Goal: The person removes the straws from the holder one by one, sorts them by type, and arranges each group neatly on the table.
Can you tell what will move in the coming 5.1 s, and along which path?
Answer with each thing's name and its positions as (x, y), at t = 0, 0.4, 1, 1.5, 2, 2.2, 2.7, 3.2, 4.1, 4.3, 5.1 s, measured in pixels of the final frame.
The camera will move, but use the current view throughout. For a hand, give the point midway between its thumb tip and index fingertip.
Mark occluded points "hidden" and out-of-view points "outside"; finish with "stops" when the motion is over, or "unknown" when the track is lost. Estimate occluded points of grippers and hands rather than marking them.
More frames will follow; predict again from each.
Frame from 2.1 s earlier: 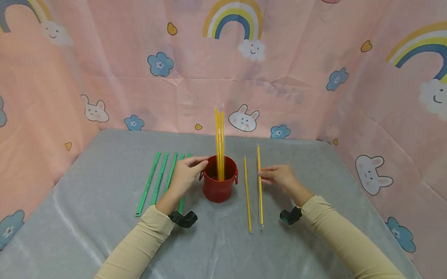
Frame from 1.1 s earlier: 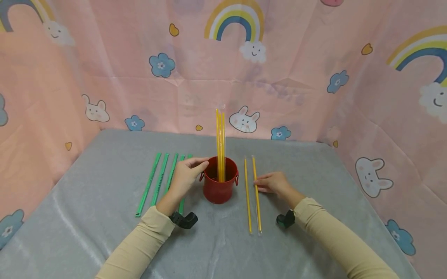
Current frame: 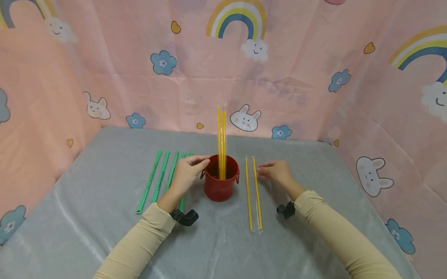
yellow wrapped straw: (225, 146) (225, 146) (225, 146) (225, 146) (225, 147) (226, 147) (228, 144) (231, 142) (231, 139) (232, 137) (244, 126)
right hand: (264, 168) (251, 150) (237, 141) (232, 140) (230, 141) (230, 141) (233, 139) (237, 137) (237, 133) (238, 131) (253, 118)

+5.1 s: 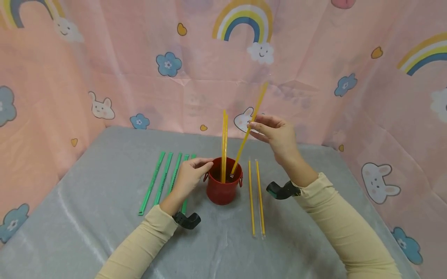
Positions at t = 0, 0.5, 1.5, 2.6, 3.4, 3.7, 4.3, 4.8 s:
yellow wrapped straw: (249, 129) (277, 118) (282, 169) (272, 196) stops
right hand: (258, 121) (285, 111) (287, 154) (276, 179) (274, 181) (273, 182) (268, 159) (251, 146)

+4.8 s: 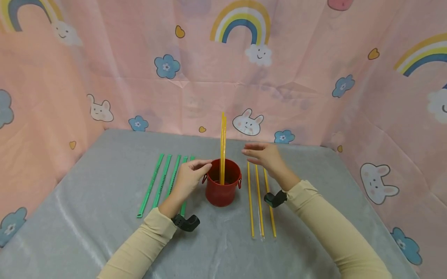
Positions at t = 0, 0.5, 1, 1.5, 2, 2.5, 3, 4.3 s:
yellow wrapped straw: (224, 150) (224, 150) (224, 150) (224, 150) (227, 150) (233, 146) (240, 141) (270, 128)
right hand: (249, 147) (237, 144) (232, 144) (230, 144) (233, 142) (240, 137) (248, 131) (280, 116)

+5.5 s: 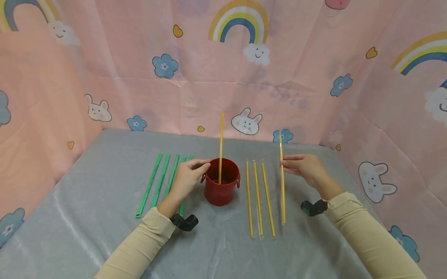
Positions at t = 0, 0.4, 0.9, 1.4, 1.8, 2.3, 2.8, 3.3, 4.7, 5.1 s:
yellow wrapped straw: (282, 178) (280, 185) (277, 193) (276, 196) (276, 197) stops
yellow wrapped straw: (221, 148) (221, 148) (221, 148) (221, 148) (221, 148) (221, 148) (221, 148) (221, 148) (222, 147) (233, 139)
right hand: (288, 159) (285, 167) (282, 175) (280, 178) (279, 180) (280, 175) (264, 155) (243, 147) (227, 143) (238, 129)

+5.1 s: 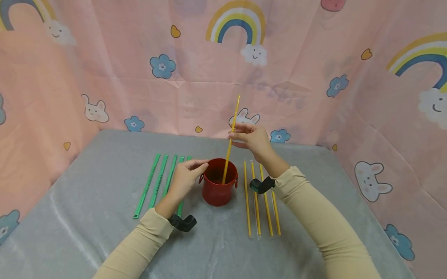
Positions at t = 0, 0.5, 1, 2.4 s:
yellow wrapped straw: (231, 139) (252, 124) (282, 121) (286, 188)
right hand: (236, 129) (261, 112) (288, 111) (289, 173)

